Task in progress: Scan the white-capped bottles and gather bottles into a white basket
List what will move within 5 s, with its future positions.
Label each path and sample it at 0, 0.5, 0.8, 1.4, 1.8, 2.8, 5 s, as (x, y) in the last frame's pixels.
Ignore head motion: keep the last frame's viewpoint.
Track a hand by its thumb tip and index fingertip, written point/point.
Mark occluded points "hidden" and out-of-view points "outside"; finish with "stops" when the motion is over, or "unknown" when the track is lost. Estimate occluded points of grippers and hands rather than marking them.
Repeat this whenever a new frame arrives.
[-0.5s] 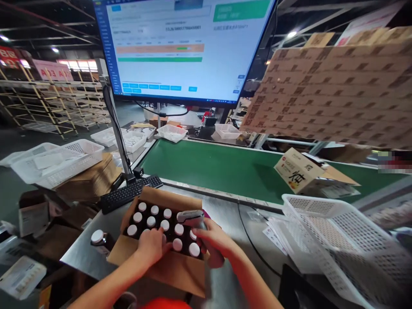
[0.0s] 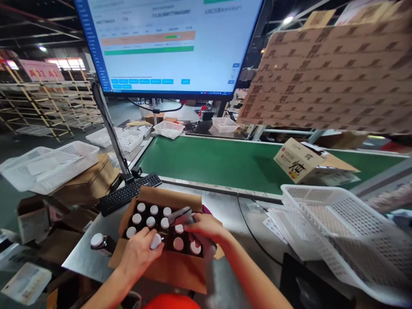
gray handheld barcode scanner: (189, 222) (187, 213) (187, 212) (200, 219) (197, 218) (199, 217) (200, 212)
white-capped bottle with yellow label: (165, 224) (165, 224) (165, 224) (164, 223) (164, 222) (158, 229) hidden
left hand: (158, 239)/(158, 234) (153, 266)/(160, 259) (156, 251)/(159, 241) (168, 224)/(165, 223) (164, 222)/(162, 220) (153, 232)/(155, 225) (161, 220)/(162, 215)
right hand: (182, 229)/(180, 229) (185, 220)/(179, 221) (186, 219)/(178, 221) (194, 226)/(186, 221) (189, 226)/(183, 221) (193, 225)/(188, 221) (195, 220)/(189, 217)

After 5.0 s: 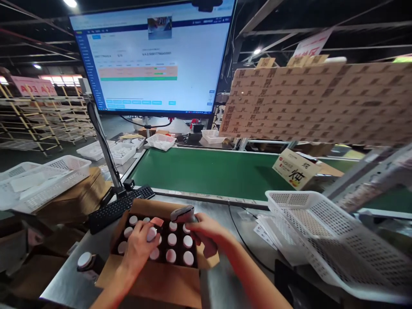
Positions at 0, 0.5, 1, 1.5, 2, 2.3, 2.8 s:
gray handheld barcode scanner: (190, 221) (207, 230) (205, 237) (197, 237) (194, 233) (197, 232) (204, 236)
white-capped bottle with yellow label: (171, 256) (171, 256) (171, 257) (167, 267) (163, 261) (167, 246) (171, 259)
left hand: (152, 233)/(154, 228) (161, 217)/(157, 223) (176, 259)/(170, 254) (163, 293)/(167, 284) (163, 264)/(164, 264) (169, 235)/(165, 241) (177, 245)/(173, 244)
right hand: (185, 230)/(180, 227) (199, 235)/(202, 235) (197, 242)/(199, 240) (191, 249)/(187, 241) (189, 245)/(188, 240) (190, 240)/(192, 238) (197, 239)/(202, 241)

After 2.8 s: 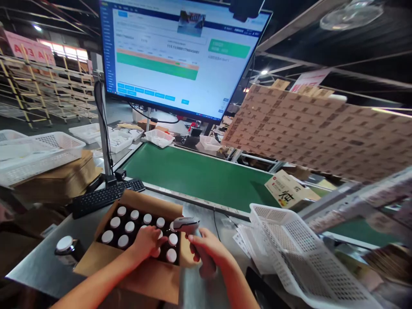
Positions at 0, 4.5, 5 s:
gray handheld barcode scanner: (192, 233) (206, 260) (203, 221)
left hand: (163, 239)/(159, 237) (167, 230)/(171, 235) (165, 251)/(175, 250)
right hand: (186, 236)/(190, 238) (199, 266)/(200, 269) (198, 225)/(198, 226)

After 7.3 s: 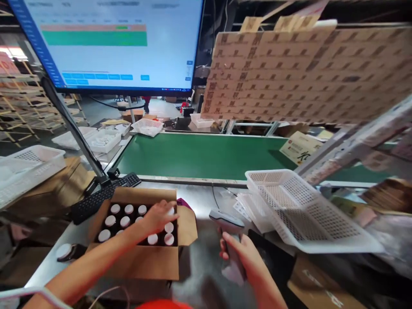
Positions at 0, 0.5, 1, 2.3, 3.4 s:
gray handheld barcode scanner: (229, 234) (237, 224) (219, 219) (212, 222) (199, 230)
white-capped bottle: (169, 228) (171, 225) (173, 222) (171, 216) hidden
left hand: (164, 216)/(177, 213) (171, 226)/(180, 215) (170, 225)/(169, 225) (176, 222)/(173, 218) (174, 239)/(172, 235)
right hand: (222, 230)/(219, 232) (229, 218)/(224, 223) (214, 218)/(215, 227) (202, 225)/(211, 231) (191, 237)/(199, 237)

